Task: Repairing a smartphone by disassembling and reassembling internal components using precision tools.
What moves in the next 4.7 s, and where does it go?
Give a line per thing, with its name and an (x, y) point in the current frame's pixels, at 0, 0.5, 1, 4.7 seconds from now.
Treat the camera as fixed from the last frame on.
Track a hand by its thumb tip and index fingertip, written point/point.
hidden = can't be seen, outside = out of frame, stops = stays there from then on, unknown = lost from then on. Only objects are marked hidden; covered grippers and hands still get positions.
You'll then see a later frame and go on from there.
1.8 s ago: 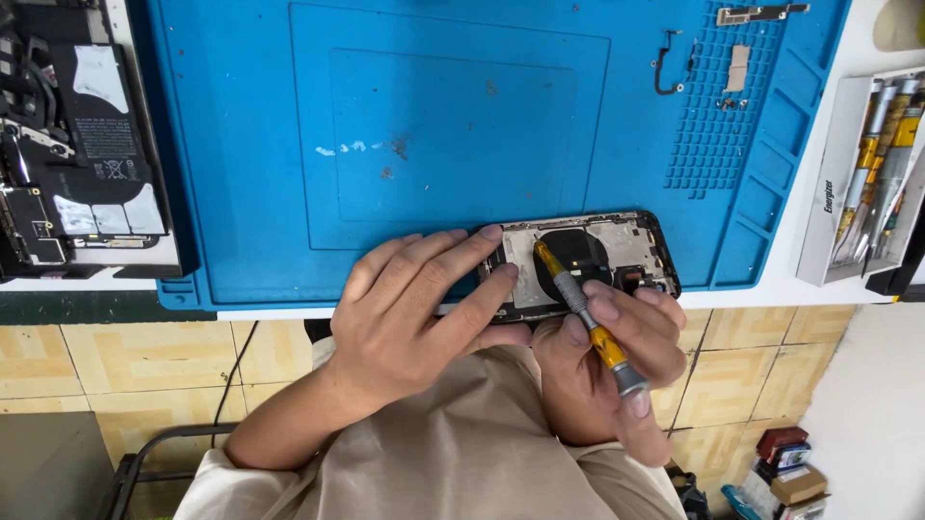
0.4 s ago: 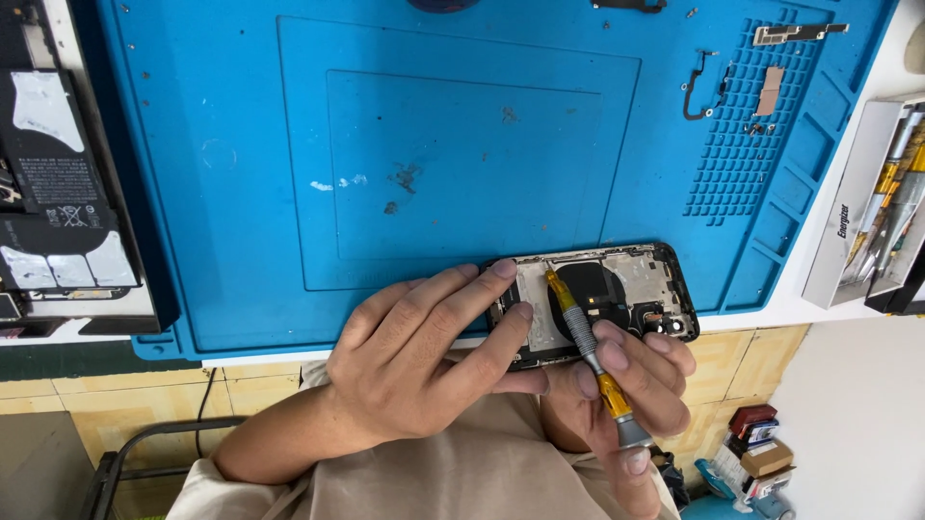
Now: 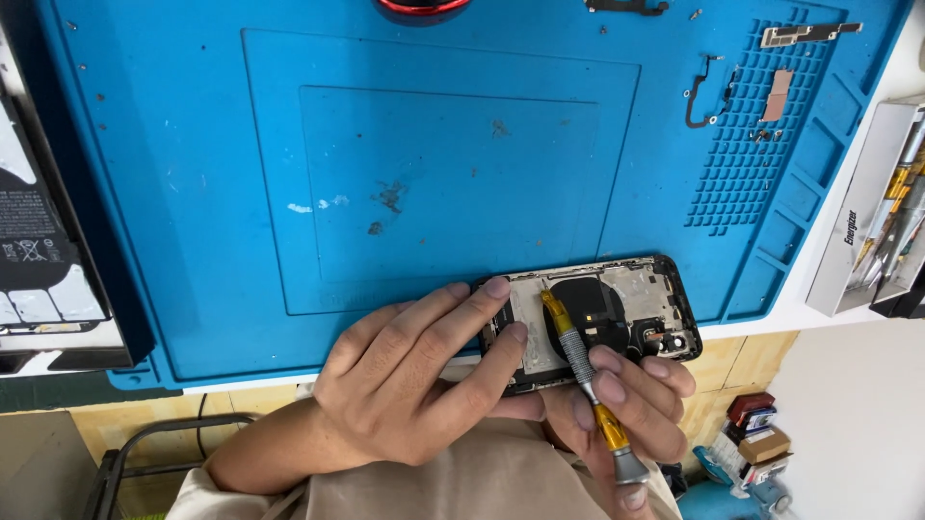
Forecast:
open smartphone housing: (590, 321) (592, 317) (592, 320) (575, 350)
screwdriver with yellow neck and silver grip: (585, 376) (589, 373) (588, 374) (924, 376)
left hand: (558, 413)/(520, 337) (557, 410)/(523, 332) (563, 408)/(525, 331) (513, 433)/(488, 339)
right hand: (585, 393)/(633, 495) (579, 392)/(630, 475) (581, 407)/(628, 483) outside

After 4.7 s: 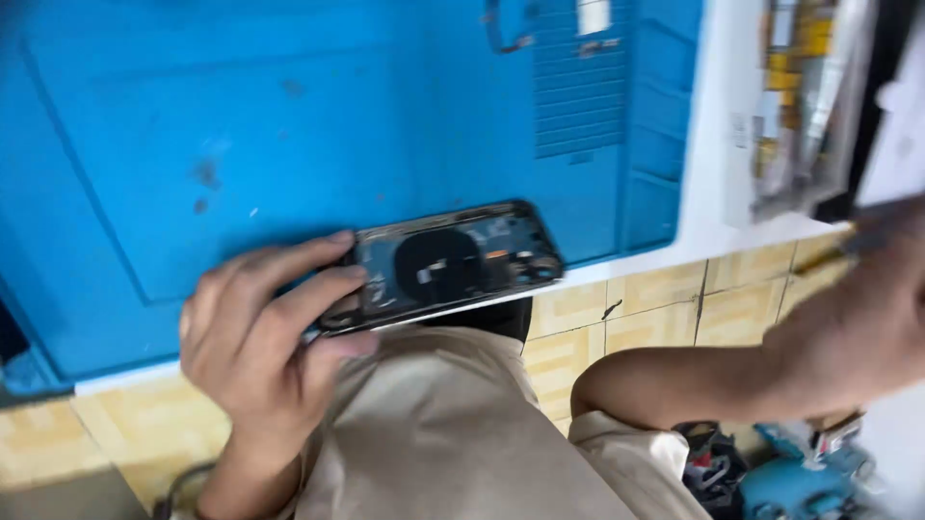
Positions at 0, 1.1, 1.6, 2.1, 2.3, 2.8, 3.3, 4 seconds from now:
open smartphone housing: (438, 267) (446, 267) (455, 283) (434, 273) (430, 264) (398, 243) (389, 239) (389, 234)
screwdriver with yellow neck and silver grip: (864, 240) (784, 92) stops
screwdriver with silver neck and yellow handle: hidden hidden outside (763, 276) (672, 395) (527, 374) (532, 369) (511, 359)
left hand: (368, 350)/(354, 274) (385, 331)/(362, 280) (398, 364)/(373, 298) (401, 361)/(349, 288) (399, 353)/(348, 281) (380, 345)/(332, 271) (366, 344)/(333, 268) (355, 341)/(338, 264)
right hand: (907, 223)/(885, 217) (835, 104)/(852, 54) outside unknown

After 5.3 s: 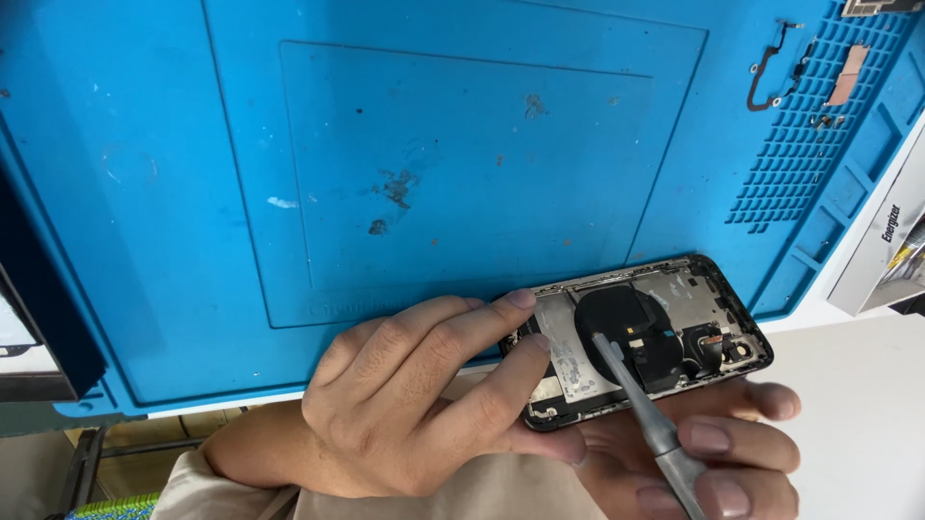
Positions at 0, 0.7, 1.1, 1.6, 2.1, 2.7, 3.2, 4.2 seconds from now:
open smartphone housing: (634, 338) (635, 337) (635, 338) (636, 332) (621, 330) (620, 328) (606, 327) (605, 337)
screwdriver with silver neck and yellow handle: (668, 451) (664, 454) (670, 455) (691, 446) (723, 440) (720, 438) (732, 406) (741, 402)
left hand: (594, 459)/(545, 343) (593, 460)/(542, 342) (598, 458)/(543, 345) (599, 452)/(543, 337) (584, 453)/(534, 354) (581, 455)/(537, 361) (581, 460)/(572, 386) (354, 340)/(354, 384)
right hand: (672, 500)/(719, 477) outside/(703, 489) (652, 510)/(680, 479) (692, 473)/(745, 473) (717, 447)/outside (719, 423)/outside (740, 421)/(834, 469) (741, 398)/(850, 459)

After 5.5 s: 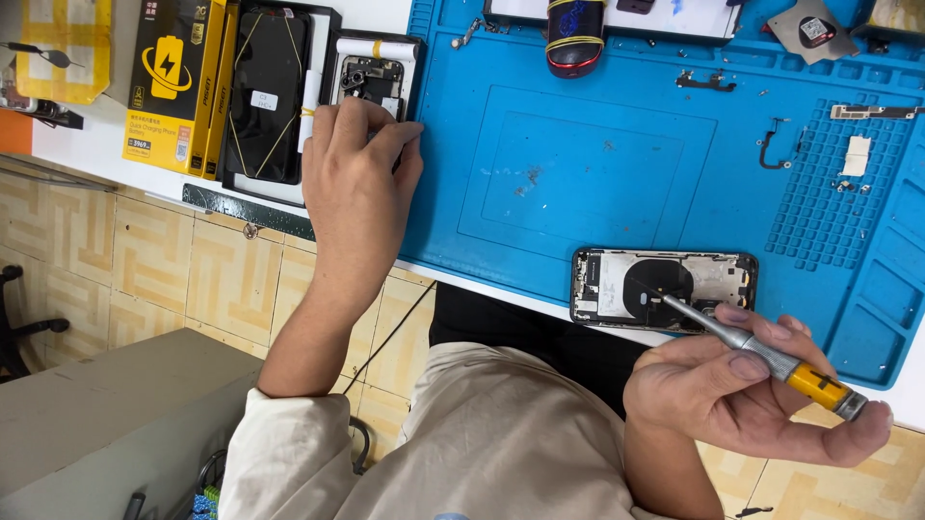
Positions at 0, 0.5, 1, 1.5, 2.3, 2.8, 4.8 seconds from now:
open smartphone housing: (663, 290) (652, 290) (652, 305) (658, 303) (656, 311) (656, 307) (644, 303)
screwdriver with silver neck and yellow handle: (769, 358) outside outside hidden hidden hidden hidden
small squeeze bottle of yellow liquid: outside outside outside outside (776, 316) (803, 327) hidden
left hand: (412, 130)/(413, 125) (602, 345)/(605, 280) (605, 351)/(613, 283) (604, 350)/(599, 259) (600, 346)/(608, 265) (601, 342)/(607, 269) (584, 338)/(606, 249)
right hand: (766, 356)/(866, 415) outside outside outside (744, 333)/(725, 259) (772, 340)/(759, 269) unknown

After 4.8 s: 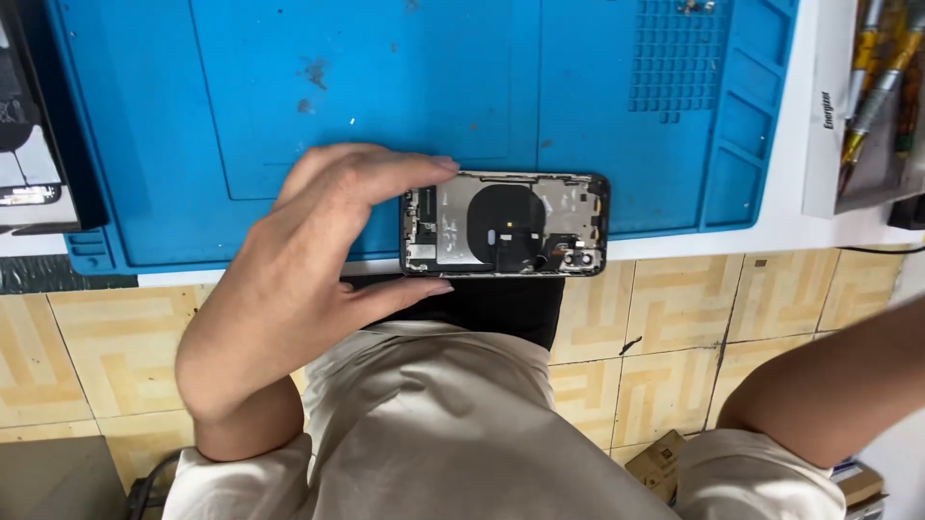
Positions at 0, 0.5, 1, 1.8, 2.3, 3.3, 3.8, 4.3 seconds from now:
open smartphone housing: (504, 224) (496, 212) (491, 217) (489, 211) (492, 195) stops
metal tweezers with flat end: hidden hidden hidden (855, 421) (664, 210) (619, 195) (624, 197) (616, 195)
left hand: (451, 295)/(438, 174) (444, 300)/(432, 182) (437, 303)/(433, 186) (441, 289)/(437, 200) (443, 285)/(438, 177) stops

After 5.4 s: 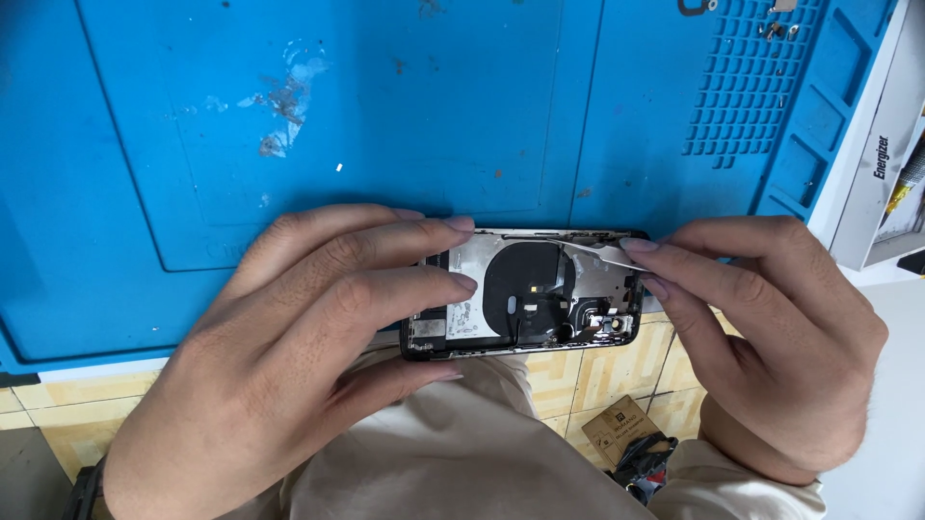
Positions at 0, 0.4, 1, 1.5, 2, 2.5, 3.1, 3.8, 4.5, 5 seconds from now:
metal tweezers with flat end: (630, 261) (628, 262) (652, 269) (704, 279) (702, 275) (704, 270) (892, 338) (851, 311) (807, 313) (804, 310)
left hand: (452, 385)/(457, 280) (450, 383)/(458, 278) (455, 383)/(456, 282) (460, 390)/(469, 290) (461, 389)/(469, 293) (461, 387)/(469, 294) (456, 382)/(469, 296) (457, 379)/(466, 300) (445, 368)/(467, 285) (449, 363)/(467, 283)
right hand: (653, 273)/(645, 248) (645, 266)/(639, 246) (677, 283)/(673, 258) (721, 296)/(727, 270) (720, 295)/(722, 266) (722, 290)/(722, 261) (899, 360)/(877, 359) (761, 287)/(753, 275) (704, 286)/(713, 273) (701, 282)/(704, 270)

